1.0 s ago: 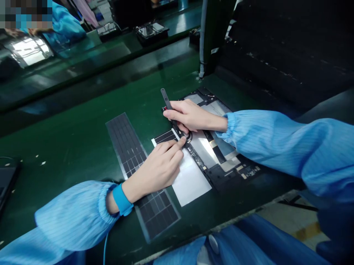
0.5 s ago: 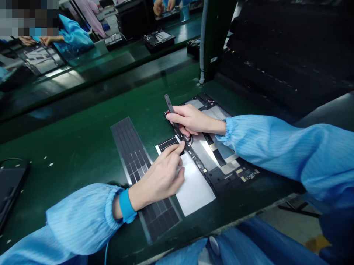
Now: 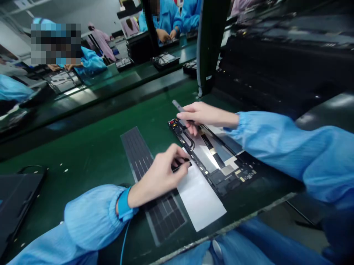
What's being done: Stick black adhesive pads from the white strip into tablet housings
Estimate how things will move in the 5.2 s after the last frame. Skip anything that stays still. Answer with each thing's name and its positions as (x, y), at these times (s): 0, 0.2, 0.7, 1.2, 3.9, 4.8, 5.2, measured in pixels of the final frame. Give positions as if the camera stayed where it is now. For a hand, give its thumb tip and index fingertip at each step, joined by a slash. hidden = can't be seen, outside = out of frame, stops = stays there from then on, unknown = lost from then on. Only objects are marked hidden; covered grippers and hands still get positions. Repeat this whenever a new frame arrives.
black tweezers: (184, 114) (221, 102) (221, 105) (213, 117) hidden (210, 135) (222, 126)
open black tablet housing: (213, 153) (215, 148) (203, 132) (107, 115) (83, 127) stops
left hand: (188, 161)/(187, 158) (185, 132)/(175, 147) (174, 107)/(168, 113) (102, 108)/(103, 109) (188, 164)/(185, 161) (188, 167)/(185, 159) (187, 154)/(191, 148)
right hand: (179, 116)/(189, 122) (212, 106)/(221, 110) (212, 105)/(219, 113) (207, 119)/(213, 121) unknown

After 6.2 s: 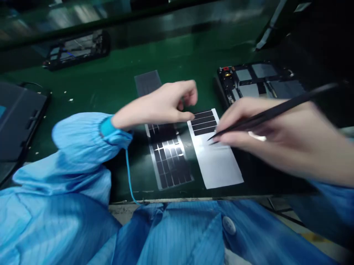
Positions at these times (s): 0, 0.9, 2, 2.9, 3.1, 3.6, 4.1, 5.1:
black tweezers: (271, 113) (205, 134) (261, 77) (263, 72) (266, 70) (273, 66) (292, 58) (291, 75)
open black tablet housing: (265, 99) (265, 99) (265, 99) (265, 99) (265, 99) (265, 99) (265, 99) outside
left hand: (200, 120)/(204, 114) (181, 154)/(179, 134) (217, 121)/(222, 114) (211, 128)/(218, 135) (211, 126)/(219, 131) (216, 133)/(225, 137) (240, 129)/(233, 128) outside
right hand: (221, 136)/(223, 134) (181, 151)/(190, 151) (241, 80)/(248, 92) (244, 74)/(251, 86) (247, 72)/(251, 84) (255, 64)/(257, 79) (287, 42)/(286, 72) (278, 62)/(280, 82)

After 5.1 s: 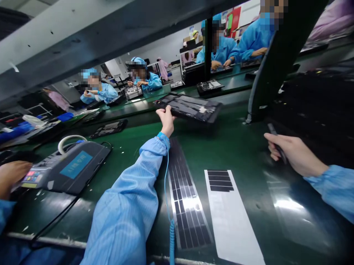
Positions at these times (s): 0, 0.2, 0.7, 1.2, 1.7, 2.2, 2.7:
black tweezers: (277, 143) (274, 143) (269, 136) (236, 145) (231, 150) (228, 121) hidden
open black tablet housing: (189, 107) (173, 117) stops
left hand: (168, 107)/(166, 108) (164, 114)/(165, 115) (219, 165)/(219, 161) (204, 159)/(204, 157) (232, 209)/(242, 193) (230, 206)/(239, 191) (228, 203)/(241, 192)
right hand: (261, 135)/(273, 147) (259, 136)/(271, 148) (253, 134)/(259, 144) (227, 146)/(237, 154) (224, 153)/(232, 157) (221, 127)/(226, 133) (232, 99)/(238, 96)

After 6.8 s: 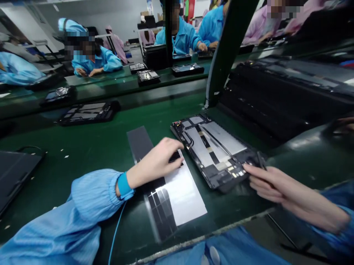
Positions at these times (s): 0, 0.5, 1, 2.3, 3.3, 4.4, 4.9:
black tweezers: (263, 166) (278, 172) hidden (215, 136) hidden (157, 162) (195, 131)
open black tablet housing: (215, 149) (218, 157) stops
left hand: (182, 158)/(184, 149) (187, 149)/(183, 121) (182, 170)/(173, 162) (183, 157)/(179, 156) (179, 163)/(185, 166) (149, 178)/(153, 171) (167, 157)/(162, 160)
right hand: (240, 162)/(264, 177) (261, 186)/(253, 159) unknown

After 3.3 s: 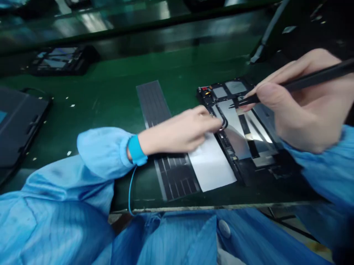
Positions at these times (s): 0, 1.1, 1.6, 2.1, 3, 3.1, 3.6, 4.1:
black tweezers: hidden (172, 126) (240, 86) (223, 93) (225, 90) stops
left hand: (200, 131)/(206, 136) (159, 143)/(163, 137) (185, 123)/(177, 125) (201, 141)/(201, 138) (197, 142)/(202, 149) (199, 141)/(204, 145) (203, 148)/(209, 150) (210, 164)/(216, 155)

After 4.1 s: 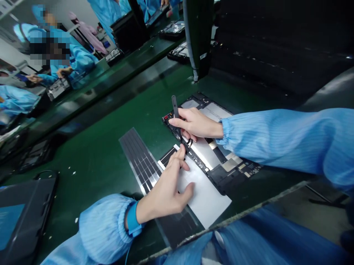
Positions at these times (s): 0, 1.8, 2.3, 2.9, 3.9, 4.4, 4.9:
black tweezers: (177, 118) (211, 94) (209, 93) (208, 94) (237, 91) (266, 88) (193, 143)
open black tablet housing: (213, 144) (101, 114) (83, 131) stops
open black tablet housing: (180, 52) (180, 52) (180, 52) (172, 60) (204, 123) (215, 145) (215, 145)
left hand: (191, 185)/(190, 176) (90, 117)/(94, 118) (172, 87)/(169, 88) (162, 68)/(164, 73) (180, 152)/(184, 159) (179, 170)/(179, 159) (179, 170)/(180, 159)
right hand: (169, 121)/(175, 125) (201, 91)/(211, 102) (200, 89)/(208, 102) (198, 90)/(208, 104) unknown

